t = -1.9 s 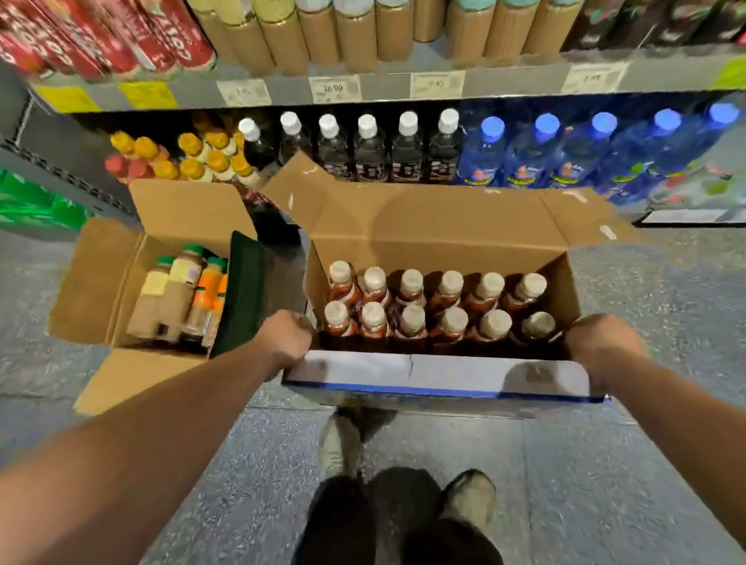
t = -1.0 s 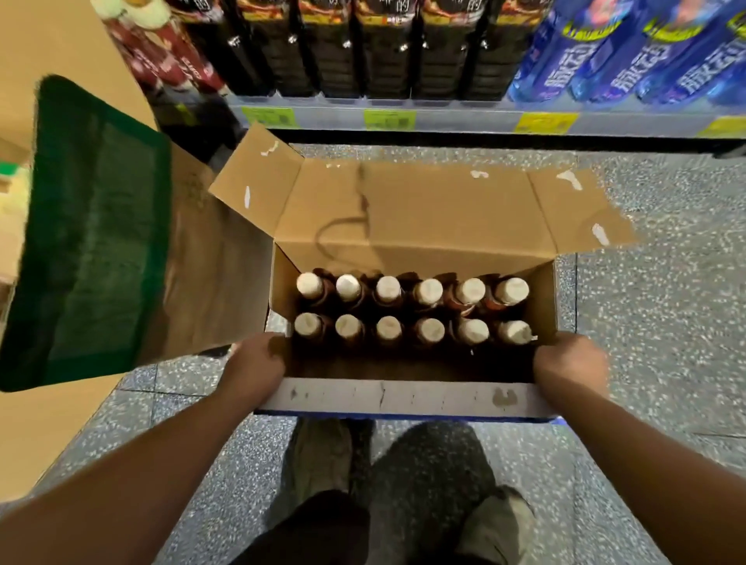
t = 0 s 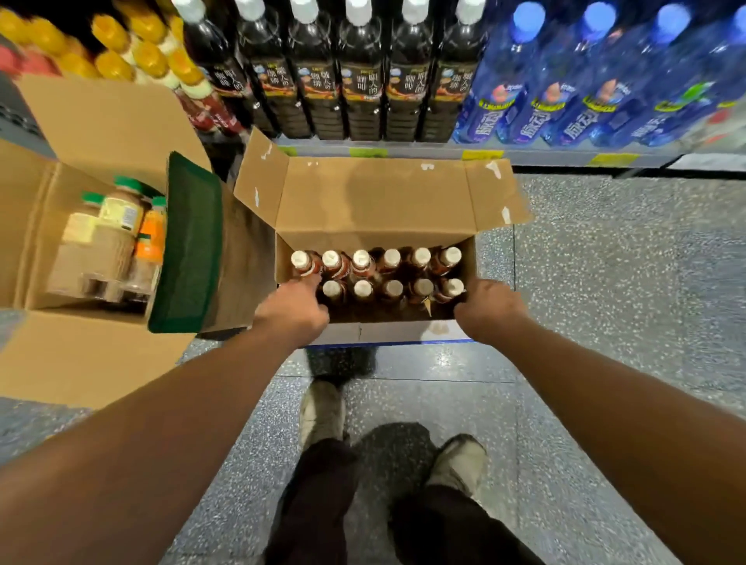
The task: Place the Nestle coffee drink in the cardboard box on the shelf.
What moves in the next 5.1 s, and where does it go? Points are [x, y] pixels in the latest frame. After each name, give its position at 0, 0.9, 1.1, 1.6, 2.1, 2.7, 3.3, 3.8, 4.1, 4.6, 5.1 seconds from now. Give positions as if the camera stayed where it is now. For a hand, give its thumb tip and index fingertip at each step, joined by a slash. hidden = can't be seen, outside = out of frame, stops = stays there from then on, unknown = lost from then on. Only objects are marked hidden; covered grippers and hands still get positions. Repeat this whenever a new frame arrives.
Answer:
Nescafe coffee bottle with white cap: [326, 285] [326, 285] [326, 285] [306, 284] [293, 283] [219, 184] hidden hidden hidden hidden hidden
Nescafe coffee bottle with white cap: [333, 291] [333, 291] [333, 291] [333, 291] [334, 286] [313, 195] outside hidden hidden hidden hidden
left hand: [320, 302]/[321, 274] [250, 306]/[264, 294] [270, 292]/[275, 283] [301, 287]/[300, 276] [304, 287]/[303, 275] [261, 193]/[258, 166] outside unknown
right hand: [465, 304]/[468, 295] [364, 306]/[367, 301] [369, 299]/[366, 297] [330, 293]/[332, 282] [338, 290]/[340, 283] [318, 192]/[316, 156] outside unknown

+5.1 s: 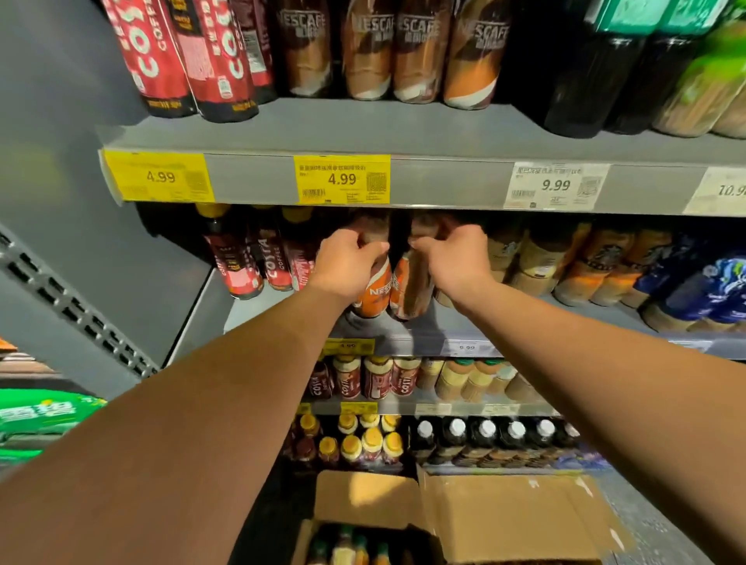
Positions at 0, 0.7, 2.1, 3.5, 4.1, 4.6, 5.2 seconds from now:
Nescafe coffee bottle with white cap: [372, 274] [375, 265] [377, 261] [387, 250] [385, 245] stops
Nescafe coffee bottle with white cap: [414, 270] [416, 268] [418, 267] [426, 254] [423, 253] stops
left hand: [383, 239]/[376, 251] [380, 297]/[361, 266] [384, 290]/[361, 266] [388, 276]/[370, 271] [379, 302]/[384, 274] [378, 299]/[381, 280] [395, 334]/[392, 322]
right hand: [409, 236]/[418, 255] [408, 305]/[434, 284] [405, 306]/[424, 293] [419, 293]/[431, 292] [412, 313]/[415, 312] [404, 303]/[415, 280] [448, 325]/[455, 335]

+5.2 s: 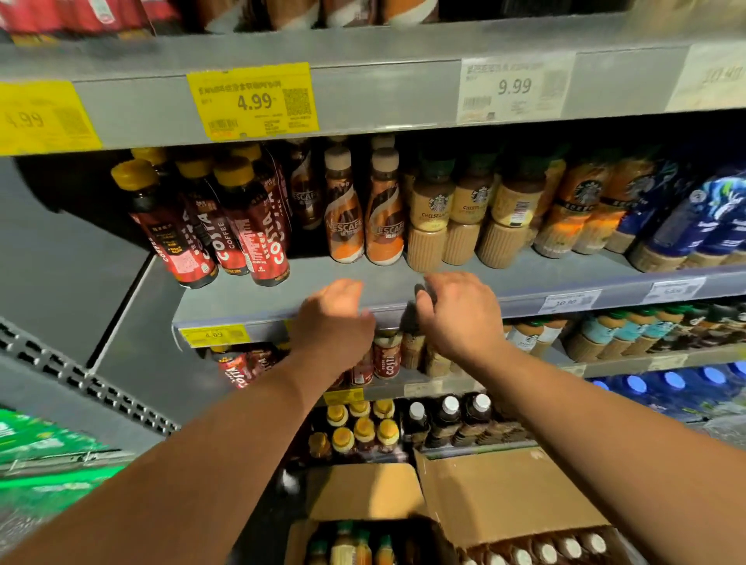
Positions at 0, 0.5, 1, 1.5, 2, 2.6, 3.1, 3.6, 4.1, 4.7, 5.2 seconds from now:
Nescafe coffee bottle with white cap: hidden outside outside outside outside outside [593, 560] [600, 513] [546, 525] [354, 390] [296, 248]
Nescafe coffee bottle with white cap: hidden outside outside outside outside outside outside outside outside [476, 437] [390, 250]
left hand: [364, 305]/[361, 294] [517, 436]/[496, 412] [533, 537]/[519, 528] outside/[535, 560] outside outside [603, 564]/[585, 525] [602, 499]/[581, 460] [539, 481]/[515, 446] [346, 329]/[338, 284] [286, 198]/[267, 175]
right hand: [422, 289]/[431, 299] [560, 437]/[561, 430] [574, 531]/[572, 517] outside outside outside [632, 563]/[641, 552] [654, 501]/[679, 498] [614, 470]/[627, 469] [434, 322]/[459, 337] [385, 204]/[395, 204]

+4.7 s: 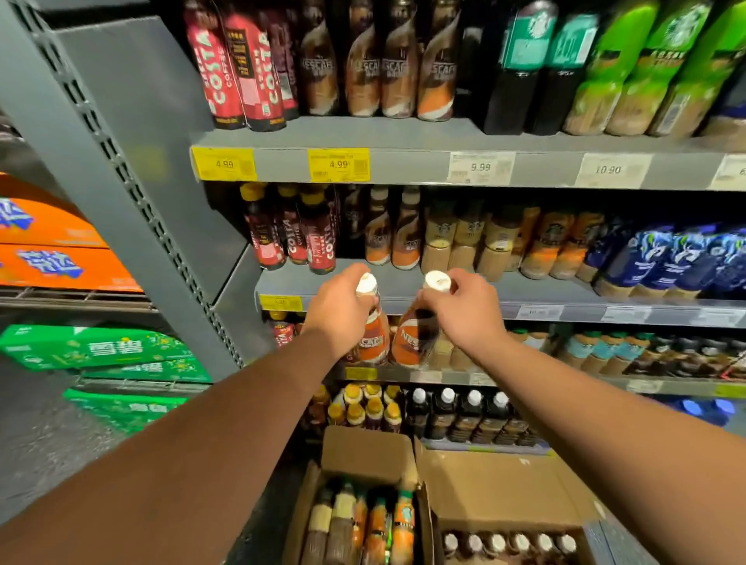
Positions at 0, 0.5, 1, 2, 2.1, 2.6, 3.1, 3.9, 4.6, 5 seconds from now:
Nescafe coffee bottle with white cap: [371, 324] [346, 247] [355, 238] [353, 235] [353, 231] [350, 227] [346, 231] stops
Nescafe coffee bottle with white cap: [420, 322] [401, 254] [394, 245] [382, 245] [382, 244] [384, 247] [394, 242] [406, 246] stops
left hand: [371, 289]/[369, 266] [345, 215]/[336, 201] [351, 218]/[346, 232] [359, 252]/[339, 258] [356, 250]/[342, 256] [350, 245]/[343, 258] [387, 266]/[387, 246] [402, 276]/[392, 246] [393, 281]/[390, 260] [403, 311]/[401, 302]
right hand: [419, 290]/[431, 299] [403, 224]/[409, 225] [404, 215]/[416, 230] [375, 246]/[390, 230] [377, 244]/[390, 229] [381, 243]/[391, 228] [388, 241]/[400, 227] [408, 278]/[415, 263] [421, 283]/[425, 270] [446, 308]/[445, 304]

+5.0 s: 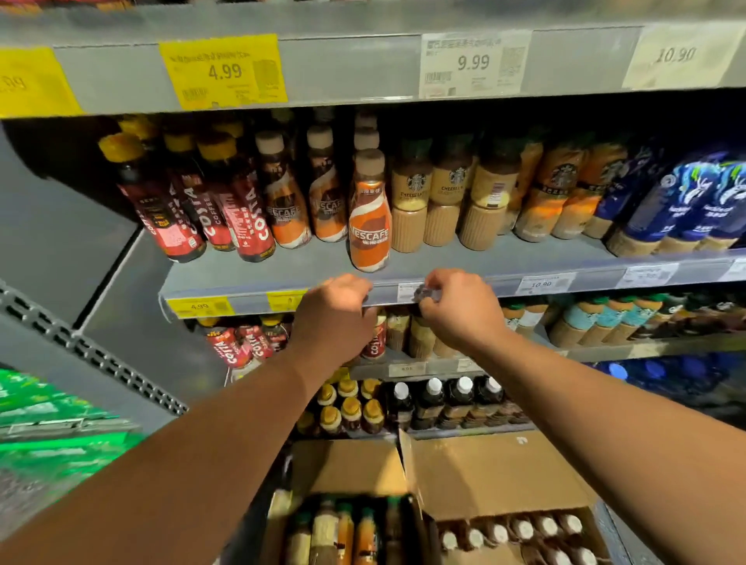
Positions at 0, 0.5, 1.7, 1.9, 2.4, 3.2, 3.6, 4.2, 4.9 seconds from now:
Nescafe coffee bottle with white cap: [555, 557] [555, 557] [555, 557] [555, 557] [558, 563] [557, 475] [538, 412] [420, 350] [276, 250]
Nescafe coffee bottle with white cap: [582, 557] [582, 557] [582, 557] [582, 557] [585, 560] [639, 472] [657, 418] [519, 328] [312, 212]
left hand: [370, 305]/[367, 291] [457, 414]/[445, 394] outside/[551, 542] outside/[557, 551] outside/[557, 557] [577, 477]/[551, 439] [576, 406]/[534, 363] [452, 306]/[422, 298] [271, 210]/[258, 207]
right hand: [429, 295]/[427, 288] [503, 418]/[510, 420] outside/[592, 550] outside/[587, 553] [586, 552]/[588, 547] [637, 436]/[632, 439] [630, 377]/[643, 375] [503, 265]/[518, 275] [307, 178]/[306, 172]

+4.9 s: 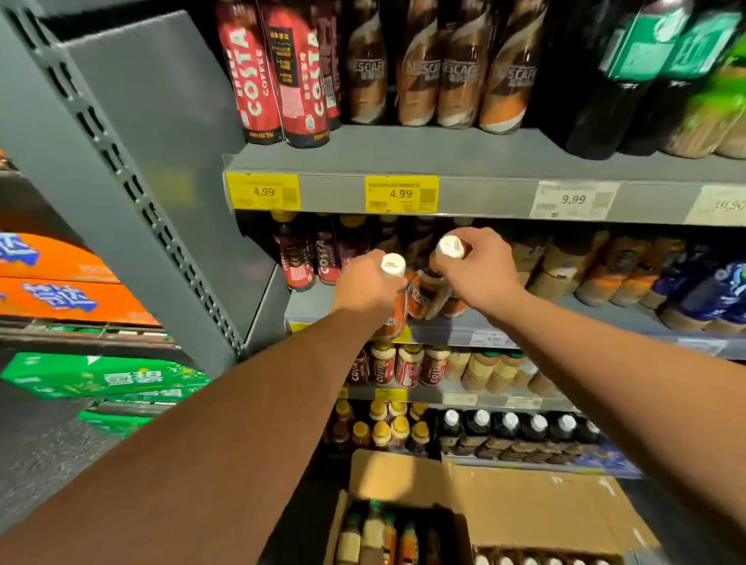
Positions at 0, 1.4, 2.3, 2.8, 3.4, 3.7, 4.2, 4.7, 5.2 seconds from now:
Nescafe coffee bottle with white cap: [392, 298] [388, 275] [392, 272] [388, 264] [383, 272] [383, 272] hidden hidden hidden
Nescafe coffee bottle with white cap: [435, 281] [420, 276] [424, 274] [423, 276] [423, 276] [423, 276] hidden hidden hidden
left hand: [402, 274]/[388, 269] [403, 246]/[378, 256] [395, 261]/[382, 253] [407, 295]/[401, 279] [535, 437]/[525, 435] [580, 495]/[564, 491] [574, 542]/[566, 537] outside outside/[574, 554]
right hand: [435, 258]/[433, 252] [416, 243]/[435, 237] [424, 249]/[438, 239] [451, 295]/[455, 292] [565, 442]/[562, 431] [600, 500]/[609, 504] [618, 556]/[615, 549] outside outside/[608, 562]

